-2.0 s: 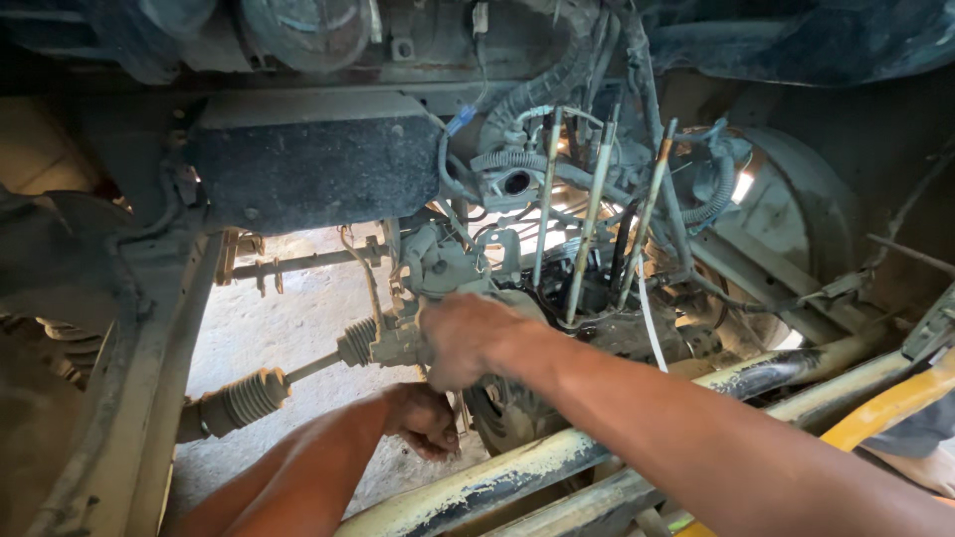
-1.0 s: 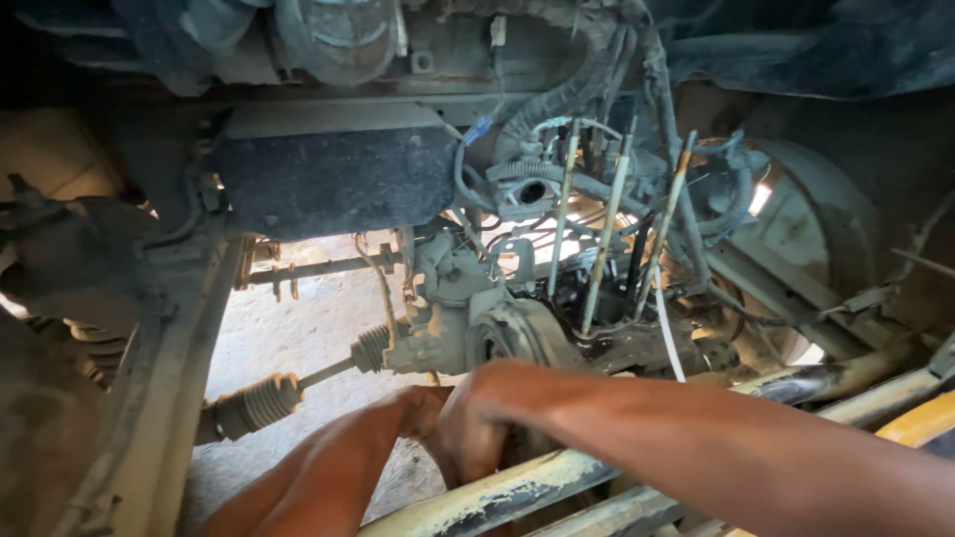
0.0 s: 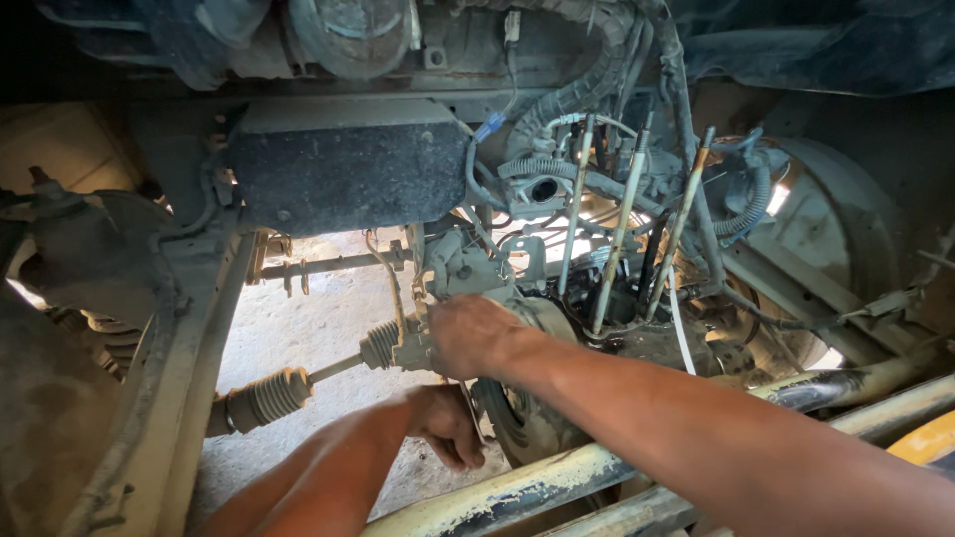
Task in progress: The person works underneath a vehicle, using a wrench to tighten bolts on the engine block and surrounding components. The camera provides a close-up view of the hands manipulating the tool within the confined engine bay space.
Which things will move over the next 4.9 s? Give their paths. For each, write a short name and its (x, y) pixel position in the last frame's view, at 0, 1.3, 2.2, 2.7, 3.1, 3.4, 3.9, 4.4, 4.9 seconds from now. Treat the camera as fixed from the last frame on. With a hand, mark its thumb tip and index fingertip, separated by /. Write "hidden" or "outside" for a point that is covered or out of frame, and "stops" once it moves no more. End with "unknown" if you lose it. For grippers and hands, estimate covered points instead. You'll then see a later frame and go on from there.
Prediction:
long metal socket wrench: (469, 403) (481, 411) stops
right hand: (442, 356)/(451, 336) (478, 397)/(479, 369) (483, 395)/(483, 366) (484, 393)/(479, 370) (482, 397)/(483, 370) (485, 397)/(483, 368) stops

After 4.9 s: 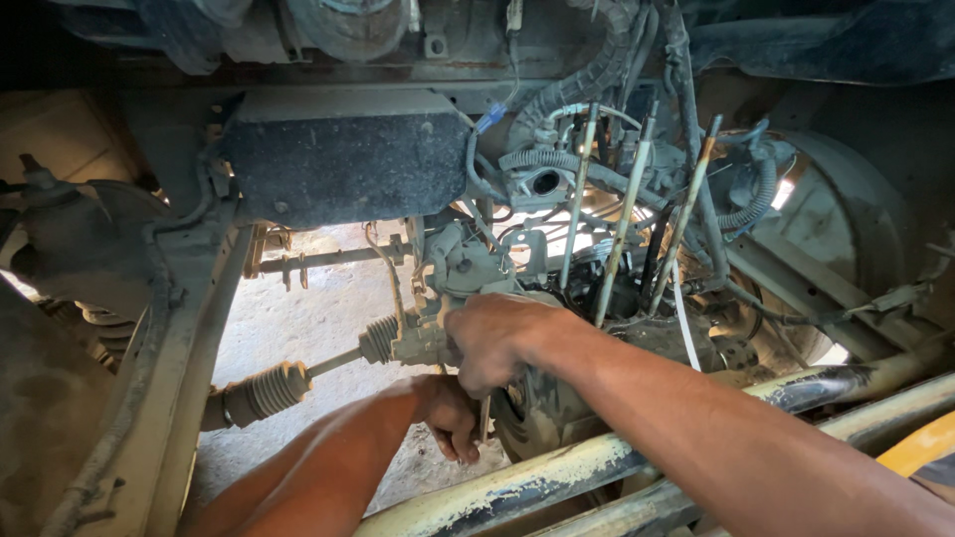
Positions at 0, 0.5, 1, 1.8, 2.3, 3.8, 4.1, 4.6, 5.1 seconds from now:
left hand: (472, 458)/(469, 449) (469, 460)/(467, 449) (470, 454)/(474, 447) (466, 452)/(478, 442) (469, 450)/(478, 444) (472, 449)/(476, 445) (472, 444)/(479, 442) (471, 463)/(481, 452) (478, 456)/(500, 443)

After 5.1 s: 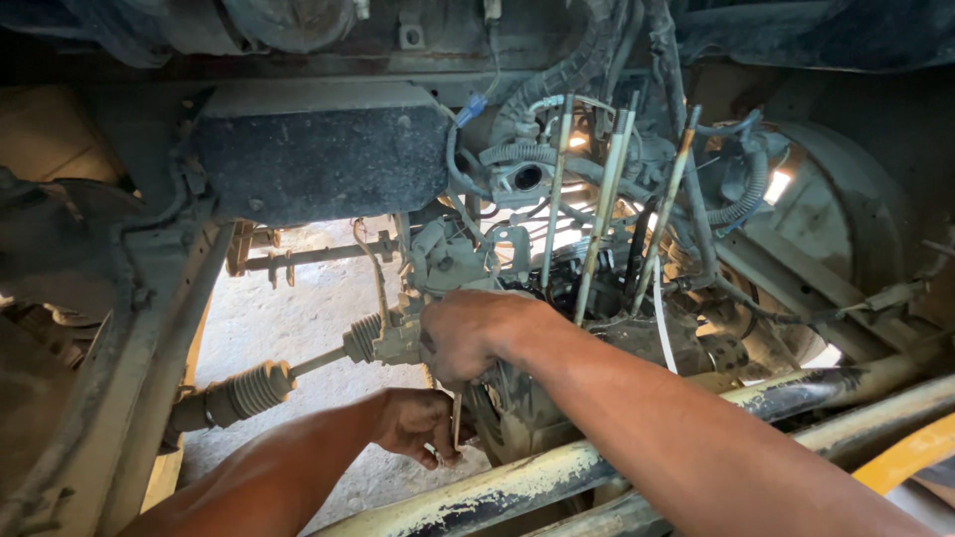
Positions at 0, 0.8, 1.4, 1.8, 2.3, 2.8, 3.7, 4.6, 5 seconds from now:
long metal socket wrench: (457, 406) (460, 407) (460, 406) (465, 409) (461, 419) (458, 422) (436, 271) (454, 253) (452, 258)
left hand: (456, 456)/(479, 443) (457, 443)/(473, 440) (459, 440)/(479, 441) (462, 389)/(481, 435) (486, 428)/(481, 422) (467, 409)/(472, 443) (401, 361)/(395, 366) (430, 308)/(432, 305) (432, 301)/(433, 324)
right hand: (460, 382)/(459, 365) (465, 372)/(462, 360) (466, 370)/(460, 359) (469, 379)/(461, 366) (481, 394)/(479, 385) (478, 396)/(471, 382) (441, 221)/(441, 197) (465, 200)/(467, 173) (461, 212)/(459, 180)

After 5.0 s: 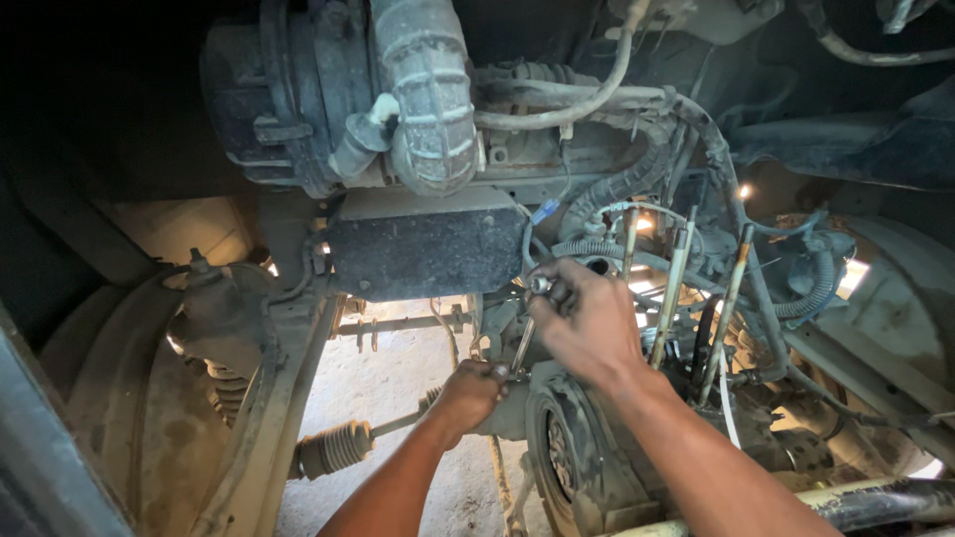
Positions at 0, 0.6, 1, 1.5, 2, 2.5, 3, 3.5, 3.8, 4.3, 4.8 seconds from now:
long metal socket wrench: (527, 334) (534, 322) (520, 338) (512, 376) (507, 360) (504, 372) (519, 369) (518, 356) (523, 320) (496, 299) (498, 298)
left hand: (504, 368)/(504, 389) (507, 359)/(505, 363) (505, 369)/(506, 382) (497, 387)/(505, 389) (493, 382)/(501, 383) (495, 377)/(504, 386) (501, 358)/(507, 387) (503, 366)/(513, 377) (505, 377)/(504, 369) (498, 365)/(506, 389) (496, 376)/(503, 383)
right hand: (542, 302)/(539, 274) (554, 289)/(551, 266) (521, 320)/(529, 329) (508, 394)/(498, 379) (509, 370)/(506, 364) (510, 380)/(509, 371) (536, 383)/(514, 366) (516, 356)/(508, 355) (514, 298)/(492, 285) (456, 285)/(516, 240) (493, 322)/(503, 310)

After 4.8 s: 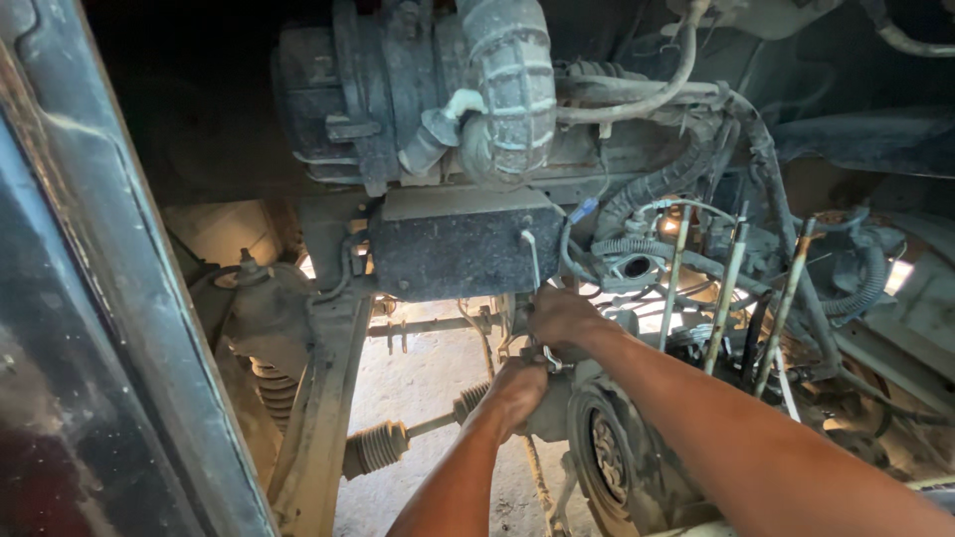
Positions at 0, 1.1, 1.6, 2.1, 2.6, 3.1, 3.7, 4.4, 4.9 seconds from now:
long metal socket wrench: (537, 298) (543, 300) (578, 336) (552, 303) (595, 393) (540, 301) (590, 399) (542, 299) (592, 377)
left hand: (540, 376)/(546, 383) (547, 363)/(543, 374) (540, 372)/(547, 363) (546, 367)/(540, 378) (538, 368)/(529, 370) (545, 360)/(537, 376) (539, 368)/(540, 389) (542, 367)/(541, 370) (540, 372)/(547, 366)
right hand: (533, 322)/(540, 311) (534, 305)/(534, 304) (566, 361)/(568, 355) (541, 309)/(546, 302) (606, 404)/(597, 399) (537, 319)/(534, 302) (577, 384)/(573, 384) (539, 315)/(546, 300) (586, 388)/(586, 392)

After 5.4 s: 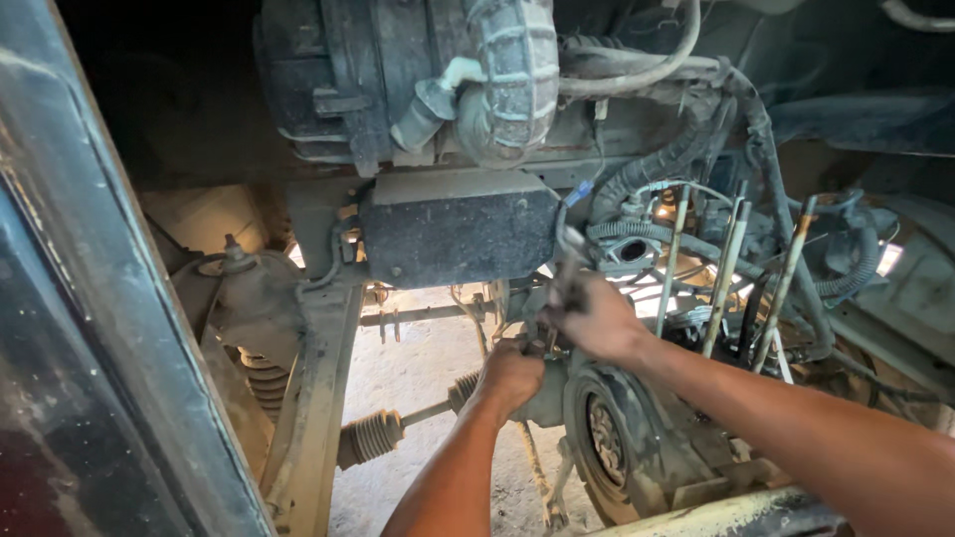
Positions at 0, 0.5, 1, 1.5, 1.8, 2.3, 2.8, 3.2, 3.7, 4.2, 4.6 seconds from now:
long metal socket wrench: (563, 291) (542, 281) (580, 295) (593, 374) (539, 285) (542, 271) (596, 384) (525, 281) (579, 283) (542, 276) (538, 283)
left hand: (535, 361)/(532, 358) (536, 361)/(534, 357) (540, 350)/(536, 352) (535, 359)/(531, 356) (526, 364)/(523, 366) (532, 353)/(526, 361) (543, 356)/(541, 363) (532, 340)/(528, 361) (537, 348)/(534, 352) (535, 357)/(531, 352) (536, 362)/(535, 364)
right hand: (546, 317)/(557, 308) (537, 302)/(529, 291) (564, 335)/(574, 322) (601, 377)/(583, 377) (530, 308)/(529, 299) (538, 300)/(546, 285) (586, 378)/(584, 378) (525, 299)/(537, 299) (557, 316)/(572, 301) (535, 304)/(539, 293) (541, 310)/(553, 292)

